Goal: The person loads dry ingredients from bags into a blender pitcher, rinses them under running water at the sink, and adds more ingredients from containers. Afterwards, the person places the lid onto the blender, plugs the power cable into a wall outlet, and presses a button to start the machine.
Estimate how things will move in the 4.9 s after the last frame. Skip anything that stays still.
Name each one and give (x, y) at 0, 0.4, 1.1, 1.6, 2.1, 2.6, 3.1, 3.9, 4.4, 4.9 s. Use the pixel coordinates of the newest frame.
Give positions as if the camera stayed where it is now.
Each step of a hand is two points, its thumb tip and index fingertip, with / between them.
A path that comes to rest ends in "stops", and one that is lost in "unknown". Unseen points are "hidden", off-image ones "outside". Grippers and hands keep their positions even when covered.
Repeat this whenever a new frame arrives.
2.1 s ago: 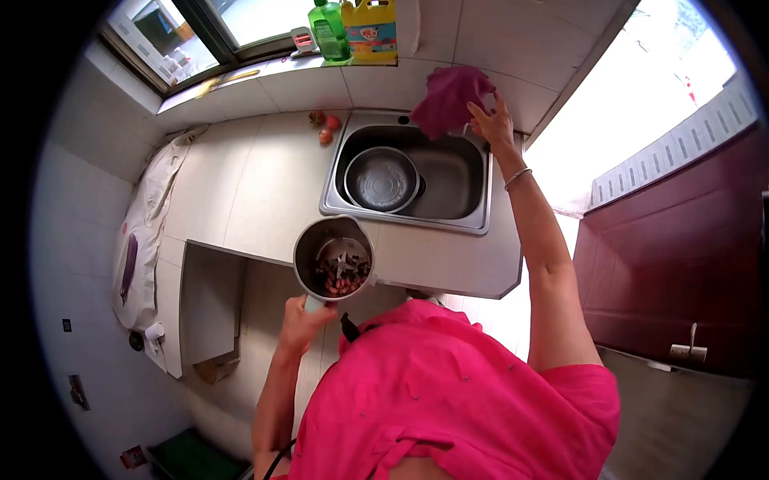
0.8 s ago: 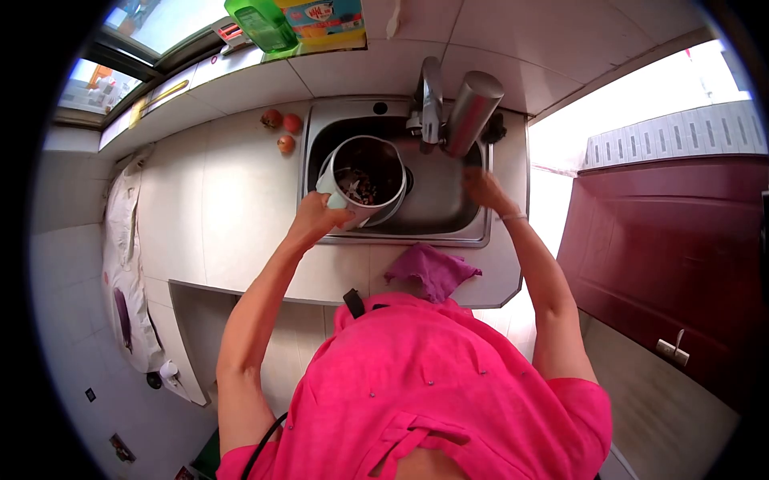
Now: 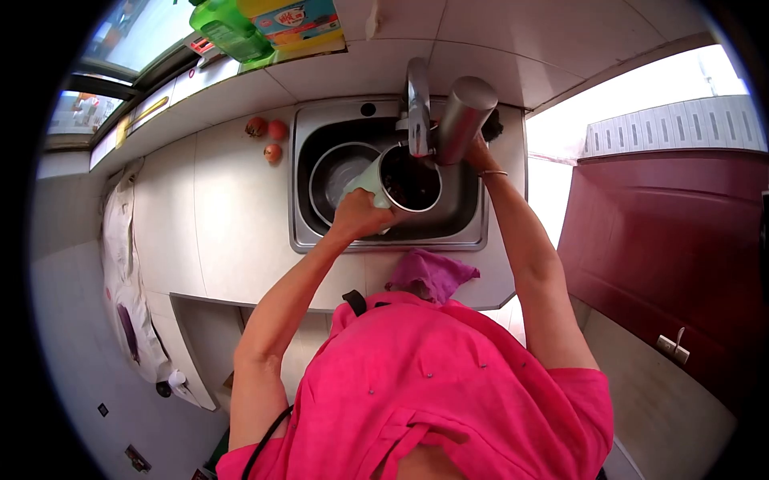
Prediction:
mint green blender pitcher: (401, 180) (416, 182) (425, 184) (430, 185) (434, 185) (433, 178) (429, 183) (420, 181) (425, 186) (427, 187)
left hand: (389, 213)/(374, 213) (402, 215)/(393, 215) (411, 214)/(403, 216) (417, 216)/(411, 218) (422, 222)/(418, 222) (428, 215)/(424, 218) (421, 218)/(417, 223) (407, 216)/(402, 219) stops
right hand: (446, 135)/(444, 126) (443, 139)/(438, 133) (468, 162)/(457, 158) (466, 170)/(454, 171) (464, 186)/(458, 174) (466, 174)/(464, 172) (463, 179)/(460, 177) (453, 182)/(445, 177) (437, 137)/(433, 132) (429, 148)/(423, 132)

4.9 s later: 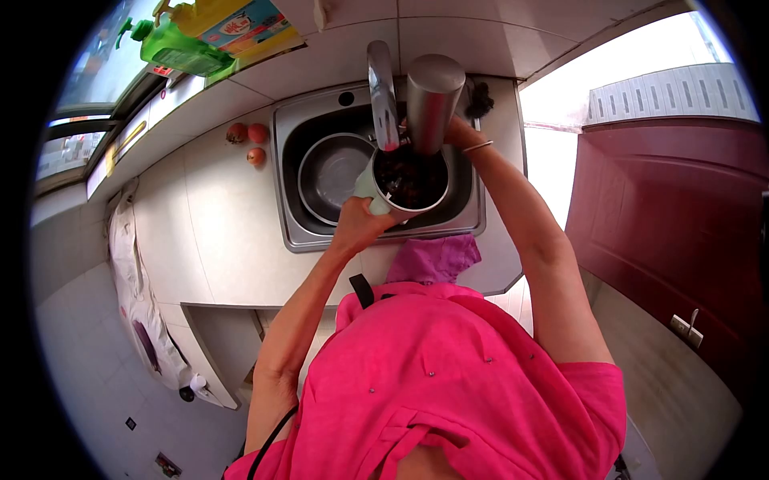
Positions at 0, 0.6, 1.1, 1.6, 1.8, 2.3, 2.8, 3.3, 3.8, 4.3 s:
mint green blender pitcher: (406, 180) (376, 184) (291, 196) (311, 195) (324, 198) (310, 205) (312, 195) (316, 186) stops
round metal basin: (336, 178) (336, 178) (350, 178) (397, 174) (407, 172) (422, 177) stops
left hand: (390, 216)/(383, 219) (351, 222)/(342, 222) (271, 249)/(269, 253) (279, 245)/(271, 249) (288, 243)/(276, 245) (298, 240)/(285, 240) (309, 229)/(295, 224) (317, 220)/(302, 217) (318, 218)/(307, 213) (321, 217)/(310, 211)
right hand: (410, 134)/(402, 118) (446, 126)/(448, 124) (381, 198)/(380, 195) (434, 189)/(436, 182) (438, 197)/(437, 189) (354, 215)/(348, 199) (334, 203)/(335, 198) (333, 197)/(334, 192) (334, 193)/(336, 185) (335, 192)/(338, 185)

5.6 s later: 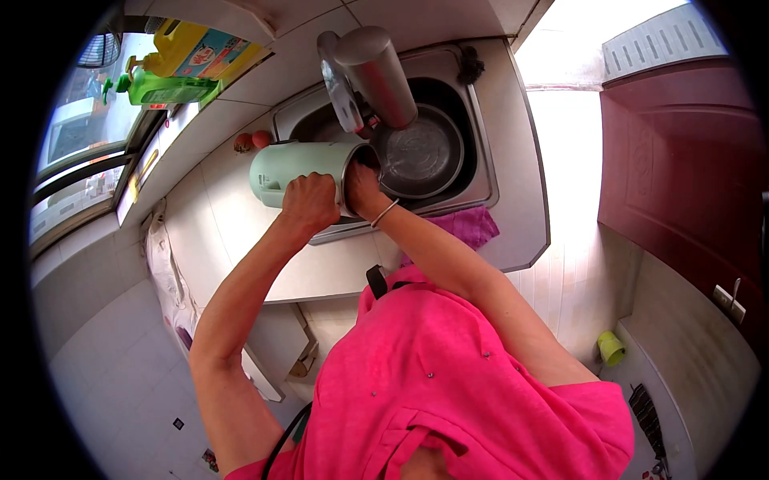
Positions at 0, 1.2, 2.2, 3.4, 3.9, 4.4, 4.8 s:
mint green blender pitcher: (316, 175) (340, 167) (393, 150) (393, 154) (399, 151) (408, 154) (411, 152)
purple cloth: (465, 228) (465, 228) (465, 228) (441, 244) (445, 241) (453, 242) (453, 242)
left hand: (323, 202)/(321, 197) (339, 190)/(331, 183) (368, 178)/(361, 179) (375, 192)/(369, 197) (387, 194)/(385, 198) (391, 198)/(389, 199) (396, 197)/(395, 196)
right hand: (340, 178)/(343, 171) (364, 168)/(364, 158) (400, 89)/(401, 87) (458, 244)/(453, 233) (467, 242)/(465, 226) (431, 162)/(432, 153) (438, 159)/(437, 147)

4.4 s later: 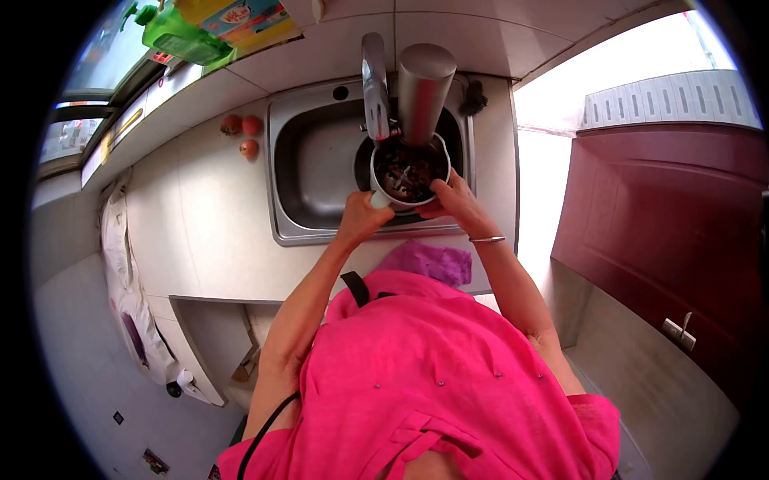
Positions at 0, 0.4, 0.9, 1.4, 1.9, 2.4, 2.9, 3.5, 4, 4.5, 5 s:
left hand: (386, 210)/(383, 211) (392, 210)/(389, 209) (386, 210)/(380, 208) (398, 212)/(394, 209) (396, 213)/(393, 216) stops
right hand: (432, 182)/(431, 173) (439, 181)/(437, 169) (434, 182)/(430, 168) (436, 180)/(431, 168) (437, 182)/(433, 173) (434, 186)/(430, 181) (432, 186)/(431, 184) (440, 248)/(434, 237) (434, 267)/(427, 258) (454, 135)/(454, 137) (425, 114)/(420, 108)

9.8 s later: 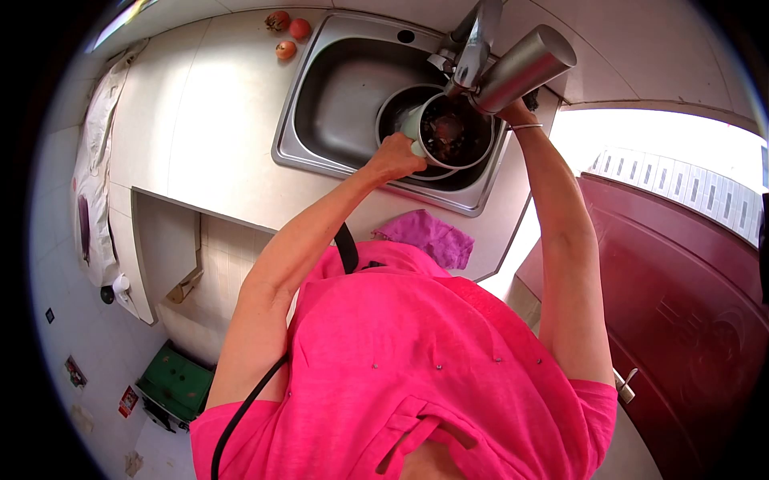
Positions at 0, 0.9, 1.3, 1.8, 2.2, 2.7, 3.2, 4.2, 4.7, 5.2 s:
mint green blender pitcher: (453, 131) (456, 129) (457, 130) (455, 130) (456, 129) (454, 128) (454, 128) (452, 136) (446, 153) (462, 188)
left hand: (420, 165)/(413, 161) (426, 161)/(419, 160) (424, 164)/(419, 158) (424, 164)/(418, 160) (426, 163)/(420, 164) (425, 163)/(418, 162) (424, 164)/(417, 163) (421, 170)/(413, 170) (406, 181)/(399, 180) (404, 214)/(395, 209)
right hand: (471, 94)/(473, 85) (480, 86)/(482, 75) (481, 87)/(483, 76) (491, 80)/(491, 73) (492, 79)/(492, 74) (476, 90)/(475, 79) (474, 89)/(474, 79) (508, 108)/(506, 106) (457, 256)/(459, 244) (419, 251)/(425, 233)

